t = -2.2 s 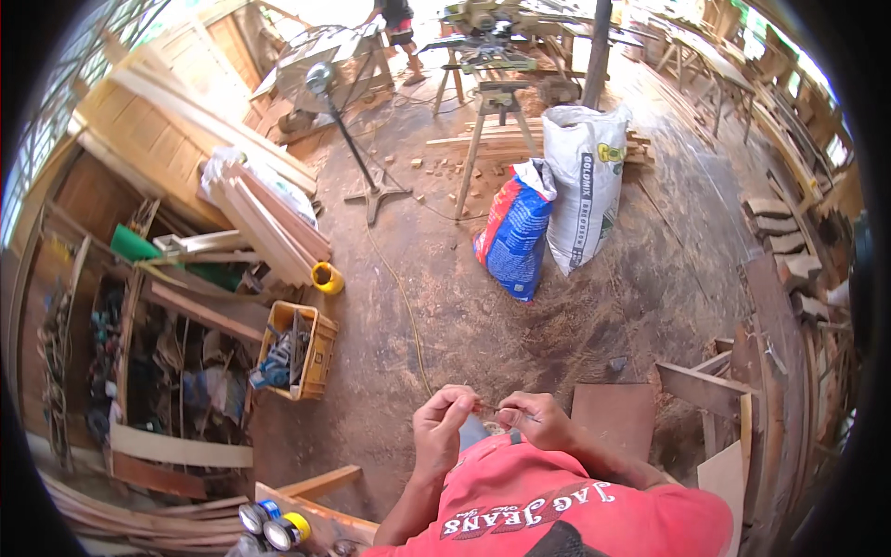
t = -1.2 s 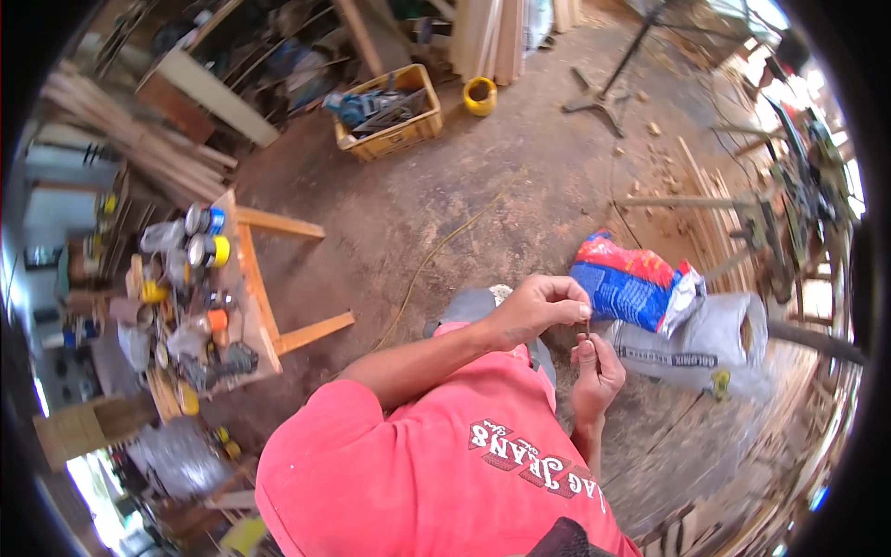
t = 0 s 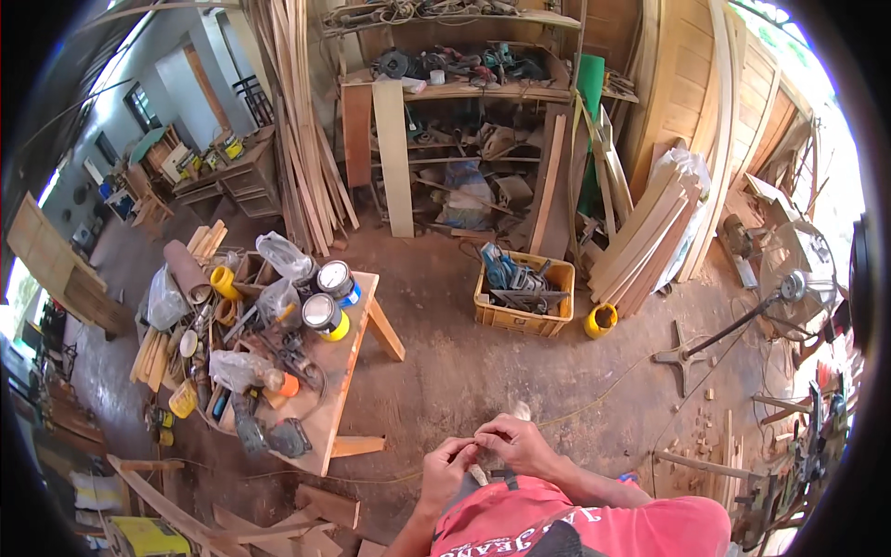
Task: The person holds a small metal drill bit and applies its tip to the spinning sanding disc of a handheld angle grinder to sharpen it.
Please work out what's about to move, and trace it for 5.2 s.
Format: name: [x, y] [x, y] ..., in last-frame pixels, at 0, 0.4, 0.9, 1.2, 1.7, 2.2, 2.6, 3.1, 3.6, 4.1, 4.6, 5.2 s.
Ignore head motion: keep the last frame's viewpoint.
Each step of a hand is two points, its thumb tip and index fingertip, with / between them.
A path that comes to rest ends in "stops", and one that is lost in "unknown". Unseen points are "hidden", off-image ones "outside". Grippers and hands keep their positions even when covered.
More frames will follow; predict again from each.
small metal drill bit: hidden [463, 319] [413, 256] hidden hidden hidden hidden hidden hidden hidden hidden hidden
left hand: [474, 448]/[480, 443] [460, 322]/[464, 321] [408, 263]/[413, 265] [409, 281]/[407, 281] [427, 258]/[423, 260] [442, 218]/[444, 221] [447, 194]/[439, 200] [473, 171]/[473, 176] [537, 189]/[535, 194] [539, 291]/[537, 301] [554, 330]/[550, 336] [616, 399]/[608, 393]
right hand: [483, 440]/[481, 434] [469, 314]/[465, 316] [414, 246]/[411, 254] [360, 256]/[345, 247] [402, 242]/[401, 232] [478, 144]/[446, 159] [465, 171]/[475, 171] [466, 150]/[479, 156] [486, 171]/[501, 183] [537, 288]/[537, 296] [551, 349]/[545, 355] [614, 398]/[606, 401]

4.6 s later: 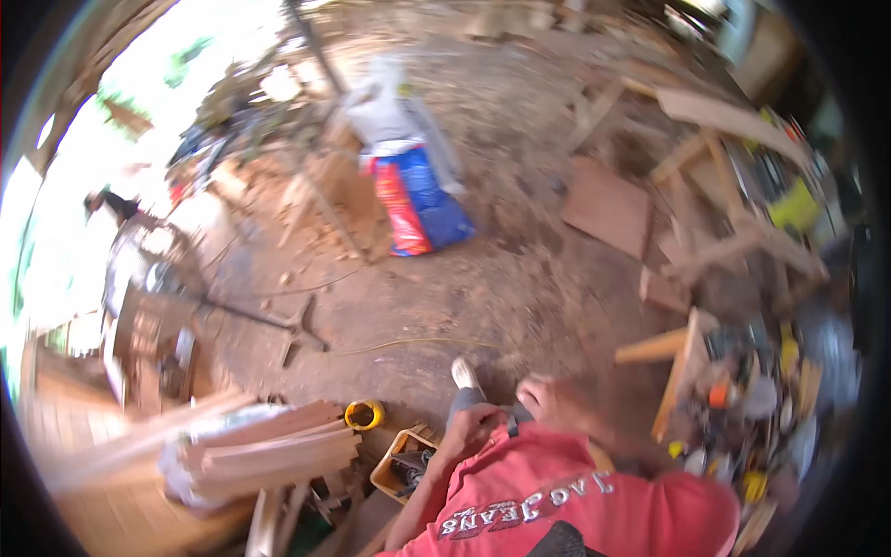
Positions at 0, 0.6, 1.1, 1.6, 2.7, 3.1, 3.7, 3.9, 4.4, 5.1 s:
small metal drill bit: hidden hidden hidden hidden [720, 199] [744, 202] [749, 212] [744, 209] [746, 212] hidden
orange corded angle grinder with sanding disc: [778, 384] [778, 384] [778, 384] [778, 384] [767, 382] [763, 389] [724, 416] [733, 417] [780, 431] [844, 286]
left hand: [500, 417]/[502, 413] [457, 317]/[461, 328] [533, 339]/[530, 348] [631, 350]/[628, 348] [726, 210]/[721, 212] [748, 214]/[744, 216] [752, 223]/[748, 225] [748, 219]/[743, 221] [750, 222]/[746, 225] [799, 219]/[796, 229]
right hand: [519, 396]/[523, 393] [465, 317]/[473, 318] [542, 345]/[547, 343] [653, 437]/[658, 432] [784, 367]/[783, 372] [772, 382]/[768, 394] [747, 406]/[738, 422] [755, 412]/[745, 428] [802, 414]/[793, 415] [849, 261]/[855, 278]

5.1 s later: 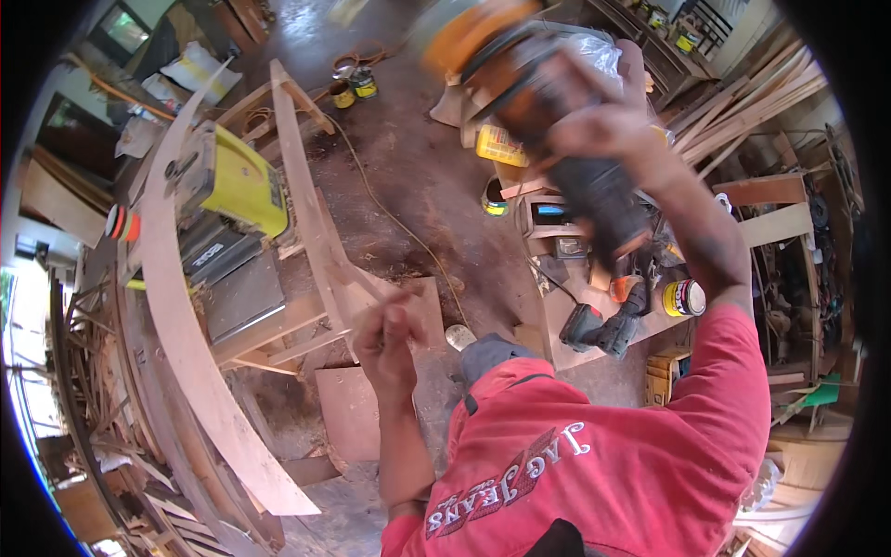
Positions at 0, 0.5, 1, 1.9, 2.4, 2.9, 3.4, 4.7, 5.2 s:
orange corded angle grinder with sanding disc: [557, 125] outside outside outside outside outside outside [77, 414] [64, 330]
left hand: [403, 312]/[400, 288] outside outside outside outside outside outside [72, 412]/[70, 405] [60, 330]/[63, 323]
right hand: [574, 140]/[531, 62] outside outside outside outside outside outside [79, 457]/[74, 449] [93, 445]/[93, 443]

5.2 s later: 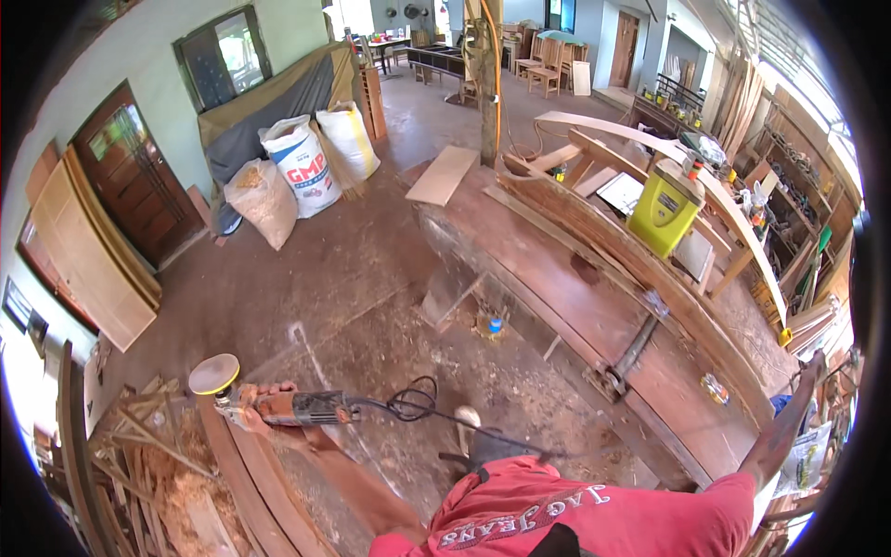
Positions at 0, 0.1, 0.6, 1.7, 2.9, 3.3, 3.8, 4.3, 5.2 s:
orange corded angle grinder with sanding disc: [276, 408] [281, 364] [301, 188] [388, 113] [411, 110] [426, 108] [411, 98] [420, 144] [452, 143]
left hand: [246, 408]/[251, 389] [251, 356]/[258, 341] [278, 185]/[299, 164] [389, 103]/[403, 107] [413, 103]/[424, 110] [430, 101]/[442, 108] [415, 91]/[429, 97] [430, 131]/[442, 137] [409, 142]/[427, 143]
right hand: [802, 300]/[801, 294] [773, 288]/[772, 283] [576, 210]/[574, 210] [500, 125]/[505, 129] [477, 35]/[483, 40] [478, 34]/[483, 40] [415, 89]/[430, 88] [424, 138]/[438, 145] [453, 140]/[465, 140]

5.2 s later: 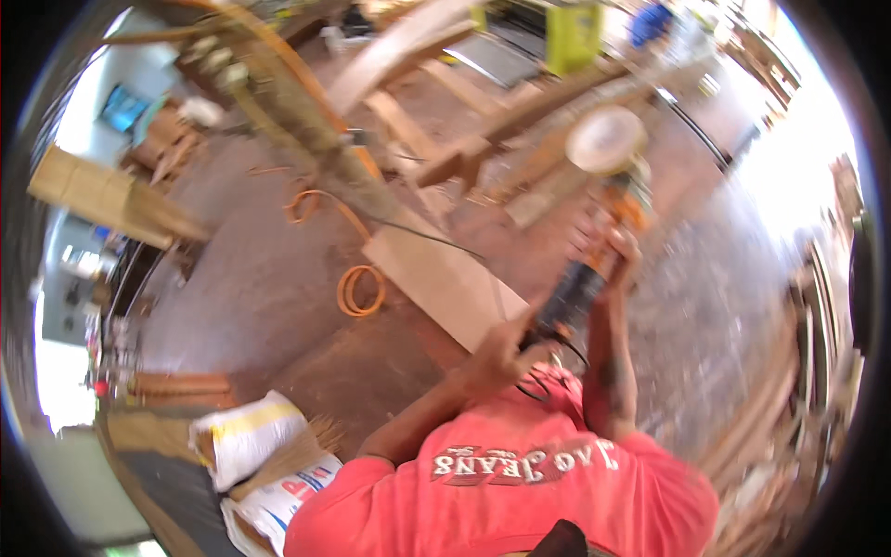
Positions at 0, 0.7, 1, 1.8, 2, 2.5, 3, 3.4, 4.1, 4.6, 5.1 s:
small metal drill bit: hidden [505, 270] [532, 265] [584, 273] [590, 275] [595, 281] [594, 269] [598, 275] [597, 275] [592, 271] [604, 280]
orange corded angle grinder with sanding disc: [606, 240] [615, 311] [620, 350] [615, 364] [617, 366] [620, 368] stops
left hand: [551, 345]/[553, 300] [510, 280]/[522, 267] [526, 275]/[538, 253] [569, 269]/[577, 260] [574, 268]/[584, 261] [578, 270]/[590, 268] [581, 267]/[584, 262] [577, 268]/[591, 264] [581, 269]/[589, 265] [577, 269]/[586, 262] [584, 269]/[596, 266]
right hand: [617, 233]/[598, 211] [593, 307]/[600, 295] [591, 351]/[602, 336] [584, 366]/[598, 348] [585, 368]/[598, 350] stops

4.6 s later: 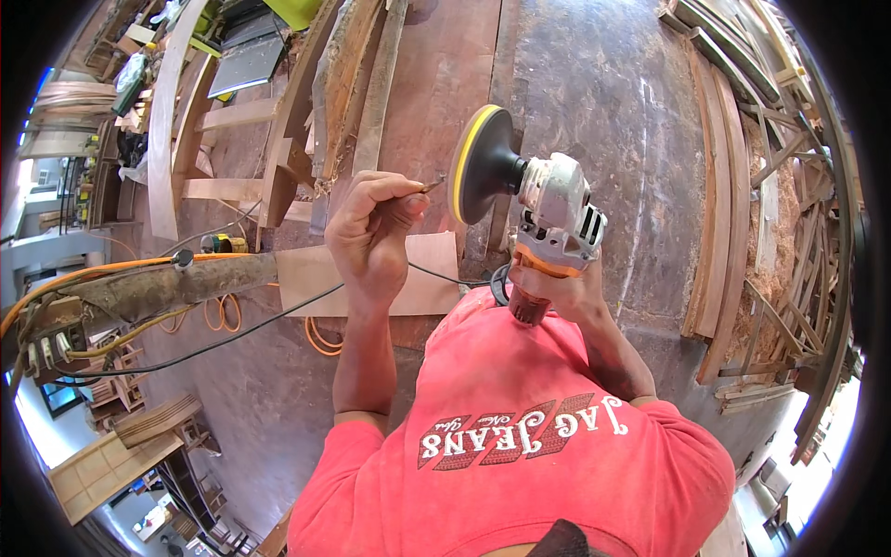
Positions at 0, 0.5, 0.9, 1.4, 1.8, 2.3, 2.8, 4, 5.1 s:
small metal drill bit: [432, 185] [449, 184] [456, 180] [452, 172] [497, 178] [509, 169] [510, 168] [491, 177] [481, 182]
orange corded angle grinder with sanding disc: [551, 246] [560, 240] [563, 234] [578, 227] [578, 224] [578, 217] [577, 217] [587, 217] [580, 227]
left hand: [417, 196]/[415, 186] [422, 191]/[426, 181] [431, 186]/[437, 175] [439, 187]/[438, 174] [462, 185]/[472, 174] [480, 177]/[486, 165] [474, 176]/[484, 164] [479, 191]/[480, 180] [464, 200]/[466, 187]
right hand: [520, 268]/[524, 235] [525, 264]/[527, 235] [532, 263]/[531, 234] [547, 248]/[547, 224] [556, 251]/[543, 208] [559, 244]/[547, 205] [558, 243]/[547, 203] [572, 239]/[560, 200] [559, 254]/[549, 218]

